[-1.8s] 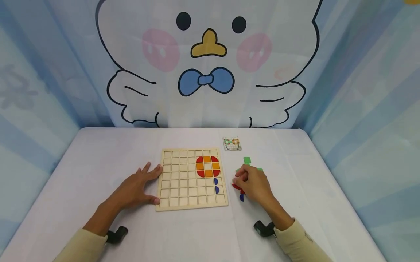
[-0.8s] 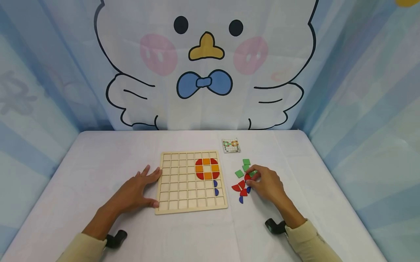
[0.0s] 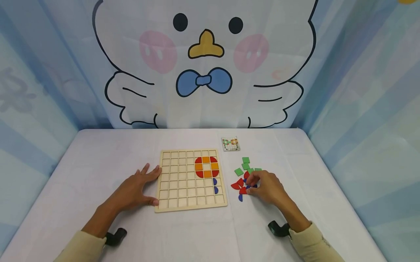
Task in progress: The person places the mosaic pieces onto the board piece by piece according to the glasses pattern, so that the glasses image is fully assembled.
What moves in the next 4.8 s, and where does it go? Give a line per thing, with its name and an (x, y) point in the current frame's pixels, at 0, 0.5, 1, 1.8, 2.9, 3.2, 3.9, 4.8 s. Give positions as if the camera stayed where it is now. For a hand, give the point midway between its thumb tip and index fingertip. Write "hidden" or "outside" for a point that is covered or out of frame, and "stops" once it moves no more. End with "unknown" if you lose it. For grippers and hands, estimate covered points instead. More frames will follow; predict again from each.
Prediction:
blue semicircle tile: (249, 188) (247, 187) (226, 192) (210, 202) stops
green square tile: (239, 172) (239, 172) (239, 172) (239, 172) (239, 171) (238, 172) (211, 170) (191, 167)
right hand: (247, 187) (246, 187) (226, 189) (211, 200) (238, 170) (238, 171) (213, 167) (193, 164)

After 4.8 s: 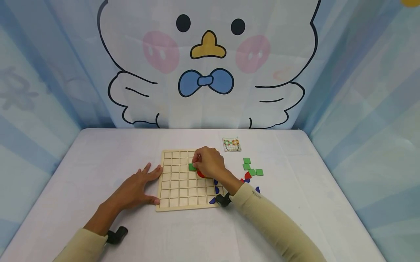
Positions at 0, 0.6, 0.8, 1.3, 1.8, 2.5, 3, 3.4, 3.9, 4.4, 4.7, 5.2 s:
green square tile: (247, 161) (247, 161) (247, 161) (247, 161) (247, 161) (246, 160) (234, 158) (217, 159) (197, 163) (185, 167) stops
right hand: (194, 164) (194, 166) (197, 164) (219, 160) (242, 157) (247, 159) (236, 157) (220, 157) (200, 161) (188, 164) stops

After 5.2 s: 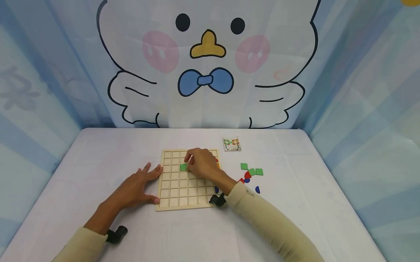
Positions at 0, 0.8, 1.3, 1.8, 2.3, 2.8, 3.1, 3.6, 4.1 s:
right hand: (188, 165) (215, 163) (230, 168) (237, 171) (242, 173) (243, 177) (244, 178) (243, 180) (239, 183)

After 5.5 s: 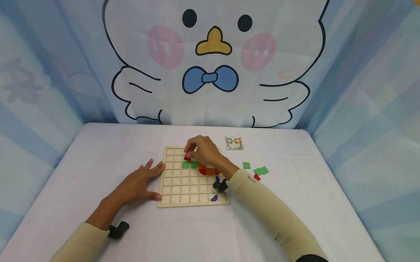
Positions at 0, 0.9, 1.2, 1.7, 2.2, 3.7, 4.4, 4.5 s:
green square tile: (247, 165) (247, 165) (247, 165) (247, 165) (247, 165) (200, 159) (183, 158) (181, 158)
right hand: (188, 155) (185, 156) (188, 155) (220, 156) (246, 162) (203, 157) (186, 156) (184, 155)

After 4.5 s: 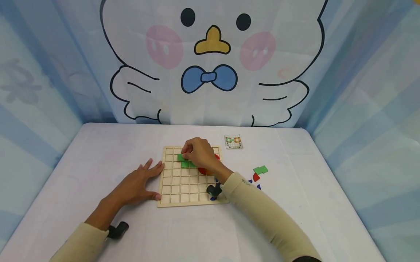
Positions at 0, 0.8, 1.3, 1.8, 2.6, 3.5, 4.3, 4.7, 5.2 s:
red quarter-circle tile: (256, 178) (256, 178) (256, 178) (256, 178) (256, 178) (252, 174) (241, 173) (226, 166) (203, 164)
right hand: (184, 155) (181, 156) (198, 155) (228, 161) (256, 175) (254, 173) (244, 172) (230, 167) (203, 162)

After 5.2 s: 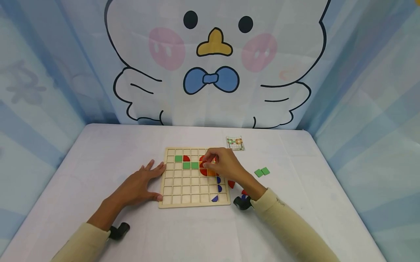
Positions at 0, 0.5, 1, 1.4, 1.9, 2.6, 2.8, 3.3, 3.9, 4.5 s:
red quarter-circle tile: (204, 164) (186, 162) (175, 160) (170, 159) stops
right hand: (205, 163) (188, 161) (178, 158) (172, 157) (173, 156) (180, 155) (187, 153) (210, 152) (228, 153) (241, 155)

